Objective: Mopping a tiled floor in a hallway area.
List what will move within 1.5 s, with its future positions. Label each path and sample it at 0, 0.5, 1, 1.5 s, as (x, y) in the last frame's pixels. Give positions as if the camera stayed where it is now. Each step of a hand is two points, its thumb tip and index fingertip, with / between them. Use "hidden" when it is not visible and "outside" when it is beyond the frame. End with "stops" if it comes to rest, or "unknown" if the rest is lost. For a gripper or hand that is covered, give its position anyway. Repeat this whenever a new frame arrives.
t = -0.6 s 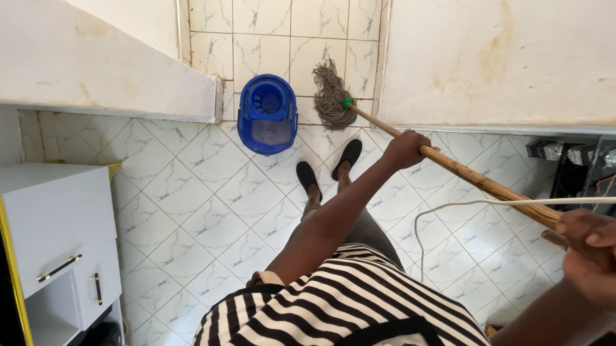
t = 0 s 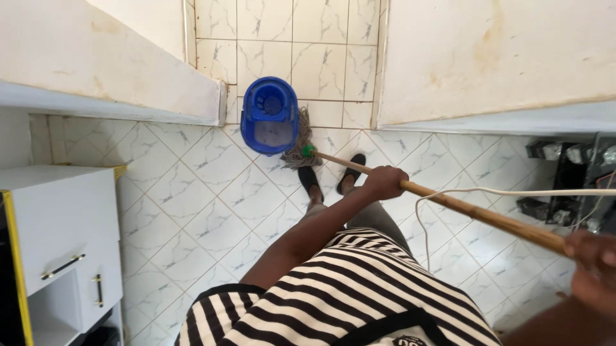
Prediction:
string mop with wooden handle: (414, 187) (445, 121) (408, 90) (368, 61)
left hand: (407, 187)/(404, 186) (435, 111)/(431, 113) (403, 88)/(400, 91) (365, 64)/(366, 68)
right hand: (583, 281)/(604, 258) (584, 196)/(577, 189) (564, 139)/(550, 130) (511, 92)/(502, 87)

